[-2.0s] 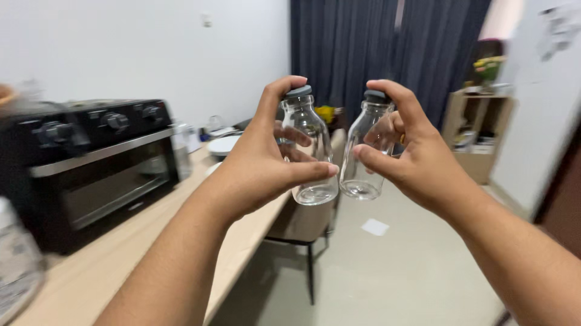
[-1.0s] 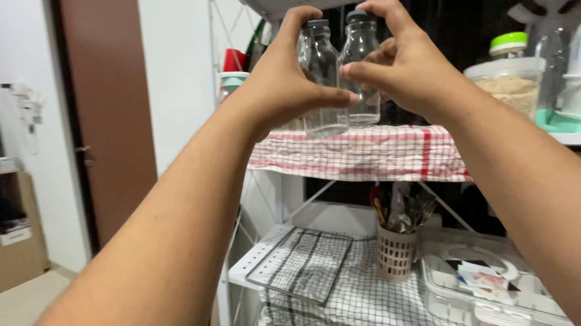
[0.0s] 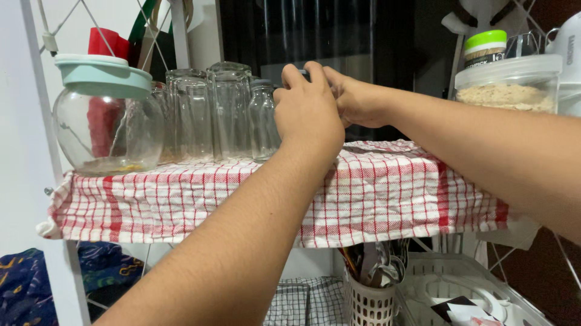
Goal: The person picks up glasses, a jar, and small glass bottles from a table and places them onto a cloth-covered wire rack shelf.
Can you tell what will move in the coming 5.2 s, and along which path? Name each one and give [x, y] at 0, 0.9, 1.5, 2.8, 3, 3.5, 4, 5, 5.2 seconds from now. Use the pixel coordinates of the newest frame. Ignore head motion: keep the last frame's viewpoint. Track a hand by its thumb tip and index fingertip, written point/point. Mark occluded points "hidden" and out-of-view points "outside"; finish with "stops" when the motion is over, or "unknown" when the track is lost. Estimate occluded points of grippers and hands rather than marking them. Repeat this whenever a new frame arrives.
left hand: [331, 125]/[302, 68] [332, 119]/[300, 64] [331, 129]/[294, 66] [312, 125]/[306, 122] [298, 112]/[290, 118] [254, 87]/[205, 2] [241, 105]/[181, 21] [203, 80]/[160, 11] [169, 85]/[127, 25]
right hand: [315, 116]/[304, 72] [316, 116]/[301, 80] [315, 116]/[315, 87] [351, 115]/[351, 77] [362, 96]/[363, 56] [338, 47]/outside [359, 76]/[377, 5] [268, 97]/[287, 39] [276, 104]/[294, 52]

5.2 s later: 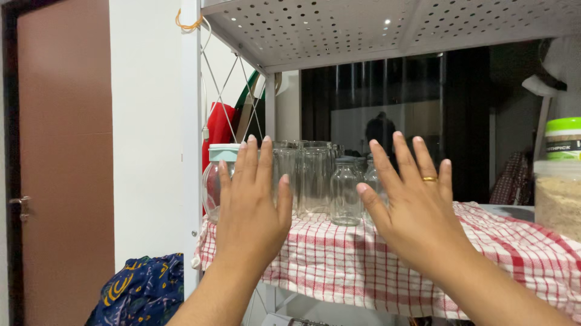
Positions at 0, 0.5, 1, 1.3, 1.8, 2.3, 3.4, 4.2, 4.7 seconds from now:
left hand: [286, 178]/[264, 139] [257, 204]/[240, 165] [263, 201]/[246, 162] [271, 202]/[257, 165] [296, 216]/[282, 175] [301, 213]/[289, 177] [318, 216]/[301, 180] [310, 205]/[294, 169] [306, 193]/[289, 158]
right hand: [361, 190]/[376, 146] [392, 200]/[402, 164] [397, 202]/[404, 165] [400, 207]/[407, 169] [403, 222]/[403, 180] [397, 229]/[396, 192] [400, 234]/[401, 197] [382, 224]/[385, 186] [368, 216]/[372, 179]

